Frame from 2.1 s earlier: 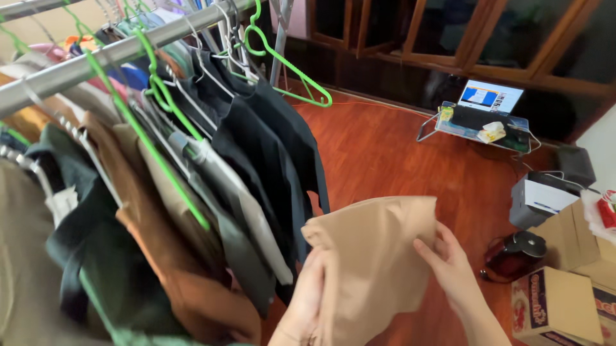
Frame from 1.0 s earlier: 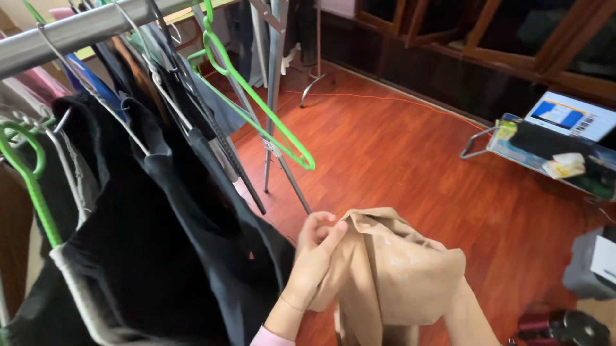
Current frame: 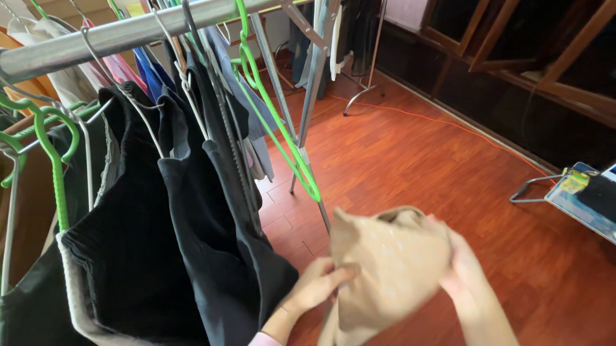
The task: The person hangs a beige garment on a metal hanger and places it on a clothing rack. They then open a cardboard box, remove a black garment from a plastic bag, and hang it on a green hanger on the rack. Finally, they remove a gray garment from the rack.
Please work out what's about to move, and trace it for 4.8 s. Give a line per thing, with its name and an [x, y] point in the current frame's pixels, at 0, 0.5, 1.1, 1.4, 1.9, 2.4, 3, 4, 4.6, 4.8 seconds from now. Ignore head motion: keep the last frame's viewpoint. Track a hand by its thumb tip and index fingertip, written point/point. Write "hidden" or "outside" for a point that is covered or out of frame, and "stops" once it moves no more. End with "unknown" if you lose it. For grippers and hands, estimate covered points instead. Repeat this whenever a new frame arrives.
beige garment: [385, 269] [341, 277] [363, 303] [362, 317] [342, 315] [335, 291] [330, 275] [306, 295] [298, 240] [321, 230]
dark gray hanger: [229, 130] [229, 130] [229, 130] [229, 130] [229, 130] [229, 130] [229, 130] [319, 170] [388, 275] [402, 274]
left hand: [357, 268]/[349, 284] [334, 223]/[339, 239] [350, 254]/[350, 242] [345, 257]/[349, 259] [351, 263]/[342, 269] [299, 273]/[306, 274] [263, 265]/[279, 235] [278, 263]/[287, 241] [335, 248]/[346, 227] [368, 263]/[381, 220]
right hand: [430, 218]/[417, 218] [348, 285]/[350, 255] [372, 260]/[351, 253] [353, 272]/[347, 261] [357, 269]/[351, 265] [361, 251]/[356, 241] [346, 210]/[348, 191] [360, 233]/[349, 229] [426, 335]/[413, 319] [413, 328]/[401, 312]

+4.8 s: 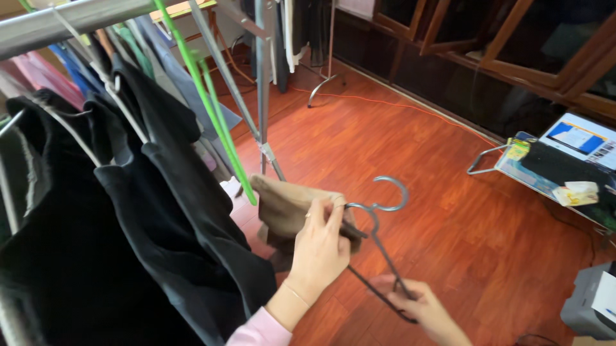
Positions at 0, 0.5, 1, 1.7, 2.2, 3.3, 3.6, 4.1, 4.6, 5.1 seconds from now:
beige garment: [287, 216] [320, 278] [301, 267] [404, 293] [336, 313] [314, 300] [299, 328] outside [192, 314] [270, 291]
dark gray hanger: [371, 248] [364, 239] [331, 212] [333, 215] [359, 257] [319, 255] [240, 259] [194, 185] [159, 82] [188, 75]
left hand: [336, 242]/[343, 198] [313, 223]/[289, 233] [279, 211]/[260, 215] [278, 225]/[267, 228] [320, 245]/[287, 253] [268, 249]/[265, 248] [152, 200]/[107, 172] [148, 169]/[142, 146] [158, 205]/[151, 159] [204, 286]/[206, 234]
right hand: [386, 296]/[374, 284] [411, 244]/[370, 263] [390, 245]/[386, 237] [522, 252]/[538, 216] [409, 313]/[438, 321] [375, 303]/[376, 290] [300, 328]/[272, 289] [211, 294]/[200, 239] [169, 172]/[165, 120] [223, 181]/[216, 122]

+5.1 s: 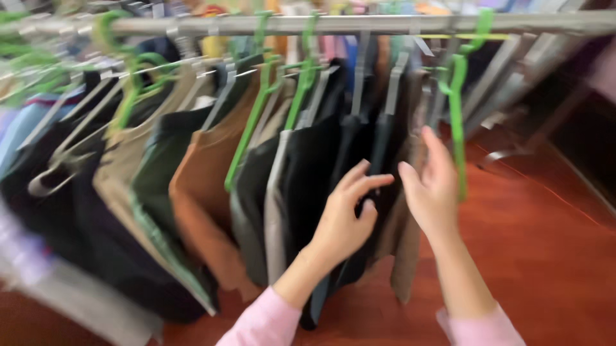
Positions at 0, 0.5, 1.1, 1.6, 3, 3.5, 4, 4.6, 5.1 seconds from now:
left hand: [367, 204]/[392, 177] outside/[110, 335] outside outside unknown
right hand: [402, 163]/[421, 129] [298, 236]/[290, 230] [41, 327]/[23, 323] outside outside outside outside outside outside

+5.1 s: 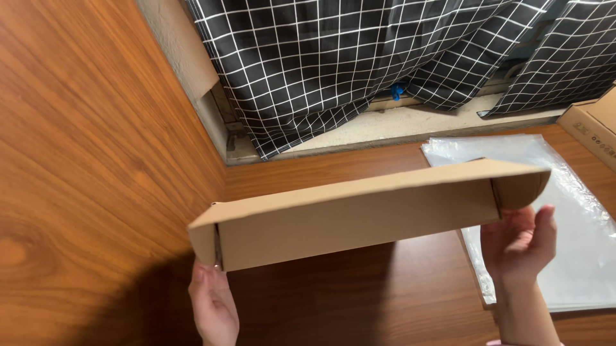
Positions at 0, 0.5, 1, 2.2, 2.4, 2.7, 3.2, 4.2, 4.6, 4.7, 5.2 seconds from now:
brown cardboard mailer box: [356, 216] [343, 208] [347, 213] [352, 231] [354, 262] [379, 311] outside outside outside outside outside
left hand: [200, 268]/[216, 227] [209, 243]/[183, 213] [167, 237]/[187, 201] [209, 274]/[203, 226] outside/[197, 278] outside outside outside outside outside outside
right hand: [550, 208]/[502, 204] [493, 168]/[486, 190] [548, 152]/[507, 153] [531, 229]/[506, 178] [562, 286]/[527, 202] outside/[557, 300] outside outside outside outside outside

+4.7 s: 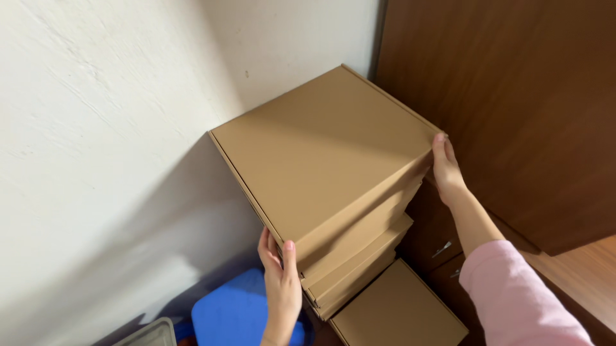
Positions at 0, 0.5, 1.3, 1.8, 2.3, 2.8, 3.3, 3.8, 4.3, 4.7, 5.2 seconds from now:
brown cardboard mailer box: [322, 159] [248, 75] [248, 75] [248, 75] [248, 75] [248, 75] [248, 75] [248, 75] hidden hidden hidden
brown cardboard mailer box: [398, 310] [398, 310] [325, 220] [321, 226] [320, 260] [317, 267] [471, 297] [589, 288] outside outside outside
left hand: [286, 245]/[267, 229] [228, 230]/[220, 226] [267, 263]/[258, 272] [246, 268]/[255, 273] [251, 283]/[250, 301] [227, 321]/[231, 333] [332, 298]/[330, 303] [454, 239]/[448, 239] [489, 190]/[480, 190] [508, 168]/[493, 179] [540, 167]/[526, 180]
right hand: [440, 133]/[446, 138] [409, 199]/[398, 205] [410, 248]/[418, 258] [412, 268]/[410, 270] [397, 287]/[396, 283] [412, 319]/[405, 300] outside outside outside outside outside

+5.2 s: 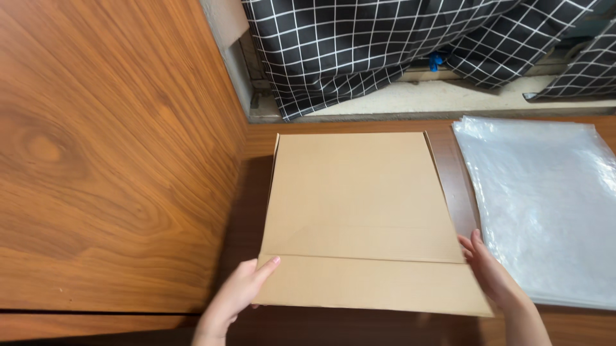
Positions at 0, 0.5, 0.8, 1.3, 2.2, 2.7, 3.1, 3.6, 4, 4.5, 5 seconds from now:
brown cardboard mailer box: [358, 221] [344, 160] [330, 159] [313, 145] stops
black garment in clear plastic bag: hidden [342, 215] [342, 215] [335, 217] [507, 205] [597, 184] [589, 159] [529, 192] [533, 207] [550, 201] [569, 198]
left hand: [280, 258]/[280, 280] [229, 110]/[225, 92] [257, 149]/[254, 139] [298, 226]/[290, 210] [425, 172]/[439, 176] [586, 91]/[606, 100] [576, 57]/[587, 57] [457, 147]/[451, 144] [452, 153]/[450, 145] [604, 230]/[613, 233] [512, 276]/[521, 270]
right hand: [477, 229]/[452, 237] [437, 262]/[440, 226] [430, 261]/[434, 237] [369, 223]/[398, 190] [607, 187]/[583, 156] outside outside outside outside outside outside/[600, 273]

